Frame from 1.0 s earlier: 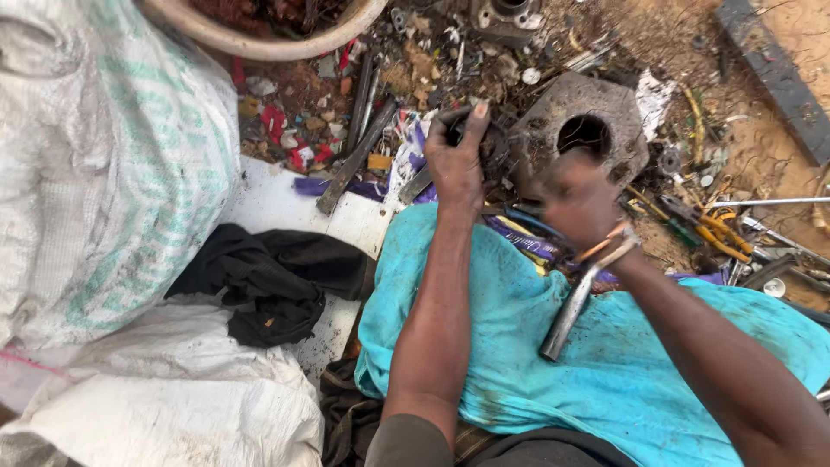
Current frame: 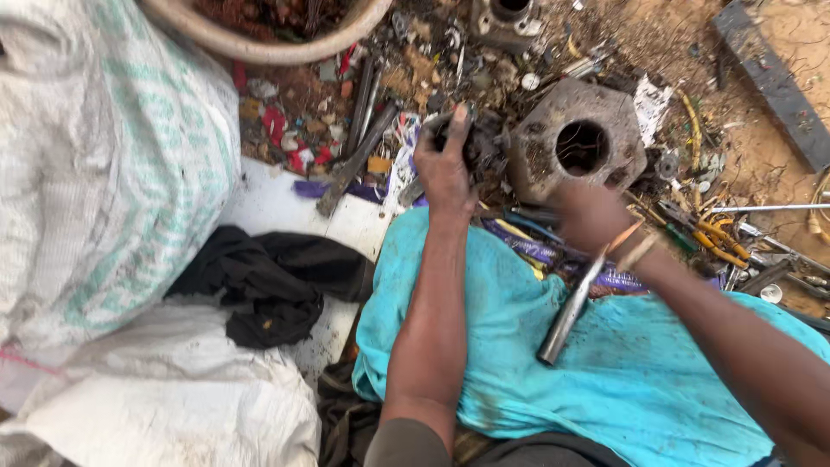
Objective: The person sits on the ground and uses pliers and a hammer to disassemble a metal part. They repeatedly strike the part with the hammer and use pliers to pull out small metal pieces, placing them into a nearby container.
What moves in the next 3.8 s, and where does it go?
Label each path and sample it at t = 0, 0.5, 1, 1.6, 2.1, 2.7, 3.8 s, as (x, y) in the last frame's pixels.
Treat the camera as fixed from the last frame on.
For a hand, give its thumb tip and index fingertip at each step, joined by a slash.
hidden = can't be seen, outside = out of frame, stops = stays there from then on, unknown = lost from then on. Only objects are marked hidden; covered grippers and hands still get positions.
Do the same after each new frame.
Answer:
dark round motor stator: (469, 145) (477, 141) (478, 143) (476, 140) (484, 143) (490, 140) (425, 143)
thin copper wire strand: (522, 160) (521, 165) hidden hidden (529, 156) (573, 140) hidden
left hand: (469, 114)/(461, 111) (480, 113)/(472, 109) (485, 115)/(476, 111) (479, 112)/(468, 111) (482, 112)/(477, 110) (502, 114)/(487, 112) (378, 146)/(378, 125)
right hand: (563, 214)/(552, 200) (533, 166)/(525, 168) (528, 195)/(519, 182) (545, 211)/(526, 191) (545, 200)/(538, 175) (586, 151)/(579, 149) (626, 263)/(650, 220)

